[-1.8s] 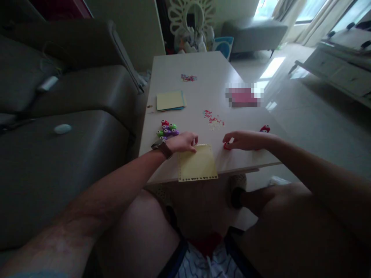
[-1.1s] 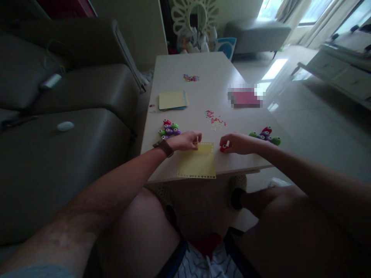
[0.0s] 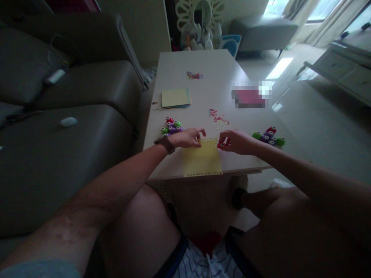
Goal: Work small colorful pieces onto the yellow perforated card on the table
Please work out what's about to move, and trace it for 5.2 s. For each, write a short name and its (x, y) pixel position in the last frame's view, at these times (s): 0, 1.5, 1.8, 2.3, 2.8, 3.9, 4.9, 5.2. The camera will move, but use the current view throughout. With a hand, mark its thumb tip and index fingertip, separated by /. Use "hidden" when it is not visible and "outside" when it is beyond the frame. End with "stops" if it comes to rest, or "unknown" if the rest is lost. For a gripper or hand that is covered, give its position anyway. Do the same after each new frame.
small red craft punch: (221, 145) (220, 150) (218, 149) (218, 149) (218, 149) (234, 142) (235, 145) (232, 143)
left hand: (201, 147)/(206, 139) (209, 158)/(207, 152) (210, 157)/(207, 152) (220, 147)/(208, 150) (218, 149)/(206, 151) (209, 156)/(207, 151) stops
right hand: (222, 147)/(221, 145) (217, 150)/(219, 151) (216, 149)/(217, 150) (217, 150)/(217, 149) (217, 150)/(218, 149) (235, 144)/(232, 142) (235, 147)/(231, 142) (232, 145)/(229, 141)

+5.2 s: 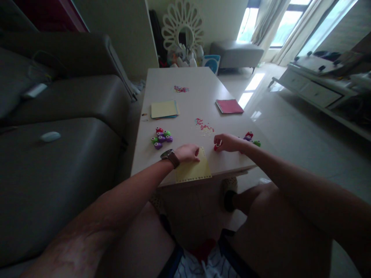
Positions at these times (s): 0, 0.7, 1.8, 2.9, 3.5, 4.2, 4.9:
small red craft punch: (217, 148) (213, 140) (178, 137) (167, 145) hidden hidden hidden
left hand: (198, 162)/(196, 157) (198, 162)/(196, 157) (181, 143)/(182, 136) (164, 150)/(167, 149) (178, 151)/(181, 146) (184, 157)/(187, 148) (184, 157)/(186, 149)
right hand: (218, 150)/(215, 146) (213, 141)/(213, 140) (206, 137)/(207, 135) (212, 134)/(212, 133) (214, 132)/(215, 133) (235, 130)/(236, 130) (243, 140)/(242, 138)

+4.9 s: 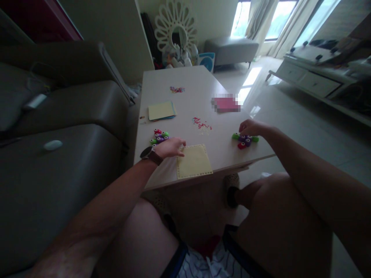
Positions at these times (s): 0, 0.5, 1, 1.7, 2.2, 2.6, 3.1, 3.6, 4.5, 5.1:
small purple craft punch: (242, 139) (242, 139) (240, 137) (224, 145) (219, 147) (211, 145) (209, 145) (209, 144) (208, 151) (207, 152)
left hand: (183, 156)/(185, 148) (183, 156)/(185, 149) (183, 156)/(185, 148) (189, 155)/(189, 148) (189, 152)/(190, 147) (189, 149)/(191, 144) (189, 149)/(191, 143) (189, 149)/(191, 143) (197, 154)/(195, 147) (201, 160)/(198, 154)
right hand: (241, 135)/(240, 134) (243, 139)/(239, 136) (240, 141)/(238, 136) (226, 146)/(222, 143) (220, 150)/(217, 147) (213, 148)/(212, 145) (212, 148)/(211, 145) (212, 148)/(211, 144) (207, 153)/(207, 151) (206, 152)/(207, 152)

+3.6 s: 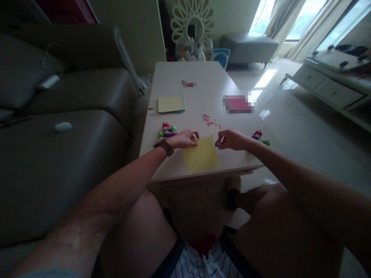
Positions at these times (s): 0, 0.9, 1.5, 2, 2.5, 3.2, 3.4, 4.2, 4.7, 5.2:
yellow perforated card: (202, 154) (202, 159) stops
small purple craft punch: (217, 144) (215, 151) (215, 152) (214, 150) (214, 150) (219, 147) (222, 143) (225, 147) (224, 148) (215, 140)
left hand: (197, 146)/(199, 140) (204, 153)/(202, 145) (207, 159)/(205, 153) (217, 150)/(206, 152) (214, 148)/(206, 150) (208, 158)/(205, 152) (207, 158)/(205, 152) (207, 157)/(205, 153) (207, 158)/(204, 153) (209, 148)/(208, 143)
right hand: (219, 148)/(219, 144) (215, 153)/(214, 150) (214, 151)/(214, 152) (213, 151)/(214, 151) (213, 152)/(215, 150) (219, 149)/(217, 146) (222, 147)/(221, 144) (223, 147)/(215, 139) (227, 150)/(222, 147) (216, 144)/(215, 140)

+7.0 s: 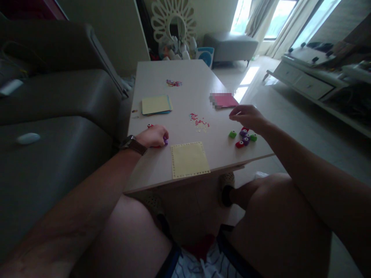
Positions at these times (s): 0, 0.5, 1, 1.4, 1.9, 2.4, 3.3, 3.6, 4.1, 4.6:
yellow perforated card: (190, 160) (190, 160) (190, 160) (190, 160) (191, 159) (191, 159) (190, 150) (189, 150) (189, 151) (191, 156)
small green craft punch: (232, 134) (232, 134) (229, 136) (227, 137) (224, 138) (223, 139) (208, 139) (207, 140) (206, 143) (205, 147)
left hand: (162, 144)/(167, 142) (179, 147)/(181, 140) (179, 149)/(181, 142) (179, 149)/(181, 142) (184, 152)/(182, 145) (184, 152)/(183, 146) (183, 142)/(181, 137) (183, 142)/(181, 137) (182, 143)/(181, 138) (183, 145)/(183, 139)
right hand: (230, 118)/(231, 118) (230, 123)/(231, 123) (225, 132)/(227, 133) (224, 134)/(226, 134) (223, 140)/(222, 136) (224, 142)/(221, 139) (209, 144)/(206, 137) (208, 144)/(206, 138) (207, 146)/(207, 141) (206, 151)/(207, 147)

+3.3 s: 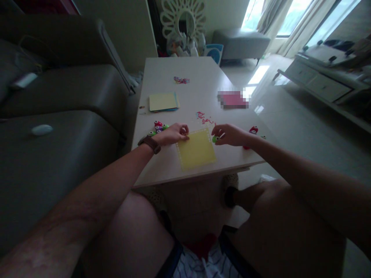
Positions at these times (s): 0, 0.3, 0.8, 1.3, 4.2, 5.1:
yellow perforated card: (196, 149) (196, 149) (195, 150) (197, 155) (200, 161) (199, 159)
small green craft punch: (216, 139) (214, 140) (213, 142) (211, 147) (216, 151) (227, 147)
left hand: (190, 140)/(188, 136) (189, 140)/(187, 136) (188, 141)/(187, 137) (189, 144)/(189, 138) (214, 148)/(201, 148) (205, 155)/(200, 149)
right hand: (216, 143)/(213, 137) (215, 144)/(212, 137) (213, 146)/(214, 141) (213, 150)/(213, 147) (212, 152)/(213, 149) (227, 149)/(217, 145)

